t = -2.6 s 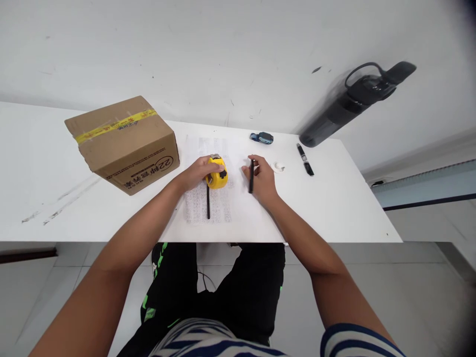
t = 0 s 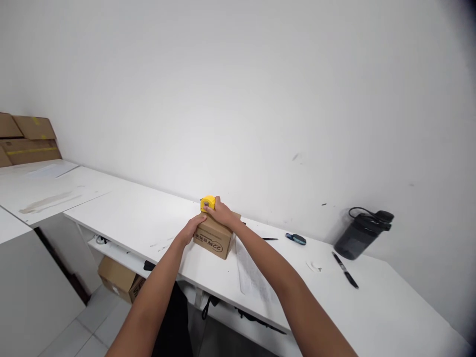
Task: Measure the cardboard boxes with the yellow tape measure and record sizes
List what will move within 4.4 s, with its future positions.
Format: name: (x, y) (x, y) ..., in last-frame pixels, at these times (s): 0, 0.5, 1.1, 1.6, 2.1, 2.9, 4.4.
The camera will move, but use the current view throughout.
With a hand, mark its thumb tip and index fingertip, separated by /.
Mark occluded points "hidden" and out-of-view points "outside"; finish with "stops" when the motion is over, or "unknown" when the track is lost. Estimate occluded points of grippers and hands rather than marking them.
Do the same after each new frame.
yellow tape measure: (208, 203) (236, 214) (250, 221) (213, 204) (221, 201) (219, 203) (220, 207)
left hand: (206, 215)/(209, 219) (207, 215)/(206, 208) stops
right hand: (204, 207)/(212, 205) (232, 220)/(241, 217) (246, 227)/(254, 224) (210, 209)/(218, 206) (215, 204)/(225, 198) (212, 201)/(217, 197) (216, 201)/(217, 202)

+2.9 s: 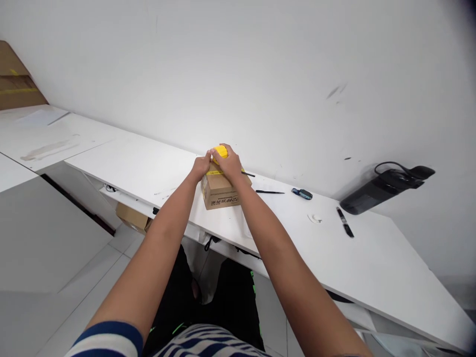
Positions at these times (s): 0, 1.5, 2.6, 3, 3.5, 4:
yellow tape measure: (220, 153) (221, 157) (233, 188) (233, 188) (231, 178) (210, 151)
left hand: (212, 150)/(214, 164) (215, 154)/(213, 165) (220, 159)/(214, 165) (220, 159)/(216, 164) (219, 158)/(214, 164) (202, 149)/(209, 162)
right hand: (212, 150)/(219, 146) (217, 150)/(218, 152) (225, 184)/(228, 179) (225, 184)/(228, 178) (228, 169)/(229, 169) (201, 157)/(213, 149)

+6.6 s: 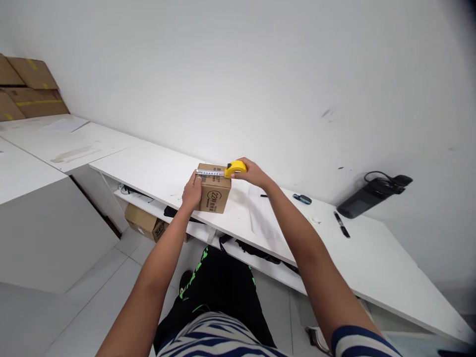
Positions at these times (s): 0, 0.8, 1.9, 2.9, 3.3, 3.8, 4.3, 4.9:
yellow tape measure: (236, 169) (294, 184) (270, 192) stops
small cardboard box with yellow tape and black print: (213, 188) (214, 171) stops
slim black pen: (264, 195) hidden (306, 213) (306, 210) stops
left hand: (198, 177)/(198, 169) (248, 174)/(238, 167) (275, 184)/(274, 191) stops
right hand: (230, 177)/(232, 167) (302, 177)/(291, 181) (288, 203)/(286, 210) (286, 204)/(292, 216) (287, 204)/(293, 216) (287, 204)/(295, 216) (288, 205)/(291, 216) (289, 203)/(295, 216)

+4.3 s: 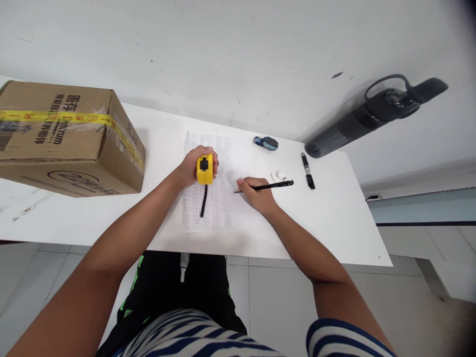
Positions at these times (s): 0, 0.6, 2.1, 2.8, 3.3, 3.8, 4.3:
yellow tape measure: (205, 168) (205, 168) hidden outside (133, 189) outside (3, 121)
small cardboard box with yellow tape and black print: (71, 139) (71, 139) (71, 139) (108, 186) (113, 176) (121, 193) (115, 198)
slim black pen: (265, 186) (265, 187) (219, 195) stops

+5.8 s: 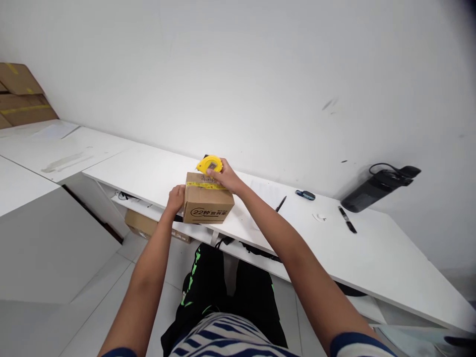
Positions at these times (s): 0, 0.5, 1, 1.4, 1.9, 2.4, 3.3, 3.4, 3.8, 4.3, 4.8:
yellow tape measure: (210, 165) (192, 181) (240, 180) (243, 181) (212, 170) (309, 178) (267, 188) stops
small cardboard box with yellow tape and black print: (208, 198) (211, 206) (210, 200) (211, 199) (223, 198) (223, 174) stops
slim black pen: (280, 204) (280, 204) (280, 204) (280, 204) (280, 204) (280, 204) (285, 189) (299, 193) (282, 205) (305, 211) (303, 211)
left hand: (186, 184)/(186, 188) (196, 193)/(184, 181) (193, 191)/(188, 181) (195, 190)/(190, 179) (210, 186)/(198, 176) (235, 170)/(219, 155) (266, 179)/(271, 182) stops
right hand: (208, 170)/(212, 160) (191, 187)/(193, 177) (240, 189)/(241, 181) (244, 190)/(244, 182) (214, 178)/(217, 168) (305, 181)/(309, 177) (300, 193)/(295, 190) (303, 193)/(301, 191) (288, 202)/(291, 200) (288, 202)/(288, 212) (285, 205)/(286, 214)

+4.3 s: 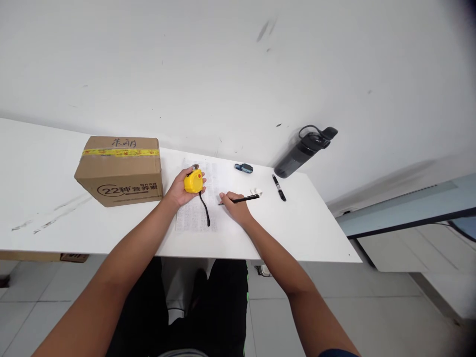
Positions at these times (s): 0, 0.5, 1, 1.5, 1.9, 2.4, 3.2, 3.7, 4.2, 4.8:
slim black pen: (239, 200) (238, 200) (239, 200) (239, 200) (240, 200) (241, 197) (249, 197) (249, 197) (225, 194) (224, 196)
right hand: (220, 194)/(223, 205) (218, 197)/(220, 207) (219, 197)/(221, 207) (221, 195)/(225, 207) (222, 196)/(224, 207) (223, 195)/(225, 206) (232, 187)/(230, 200) (236, 185)/(228, 194) (233, 193)/(232, 183) (231, 195)/(229, 185)

